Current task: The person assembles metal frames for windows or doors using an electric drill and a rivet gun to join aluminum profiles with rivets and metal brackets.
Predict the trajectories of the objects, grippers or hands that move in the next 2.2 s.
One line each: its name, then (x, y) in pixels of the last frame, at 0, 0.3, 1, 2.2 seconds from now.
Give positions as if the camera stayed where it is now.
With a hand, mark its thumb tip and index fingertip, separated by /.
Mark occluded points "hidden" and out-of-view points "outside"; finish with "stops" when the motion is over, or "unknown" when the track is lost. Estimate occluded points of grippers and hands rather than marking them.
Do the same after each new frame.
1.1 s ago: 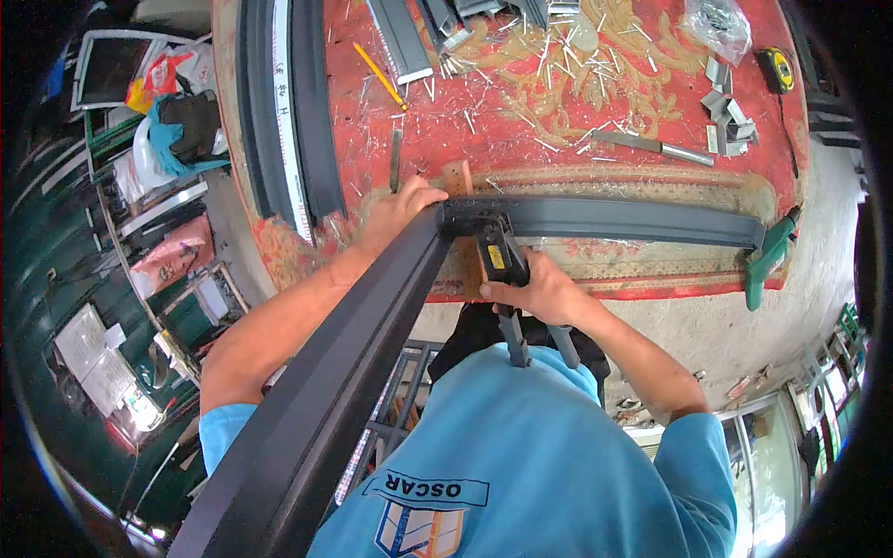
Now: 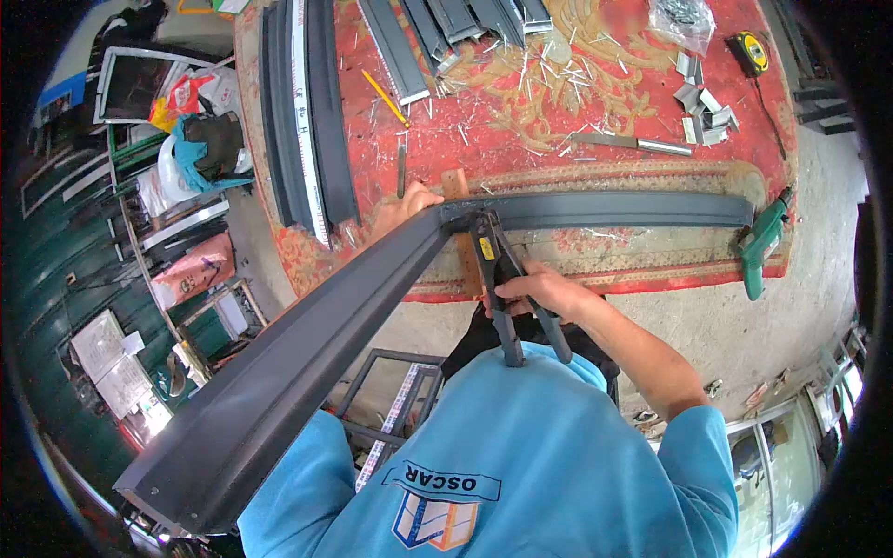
black hand rivet gun: (502, 272) (500, 271) (506, 267) (550, 110)
right hand: (497, 280)/(490, 293) (469, 289)/(490, 293) (495, 285)/(493, 293) (556, 126)/(550, 99)

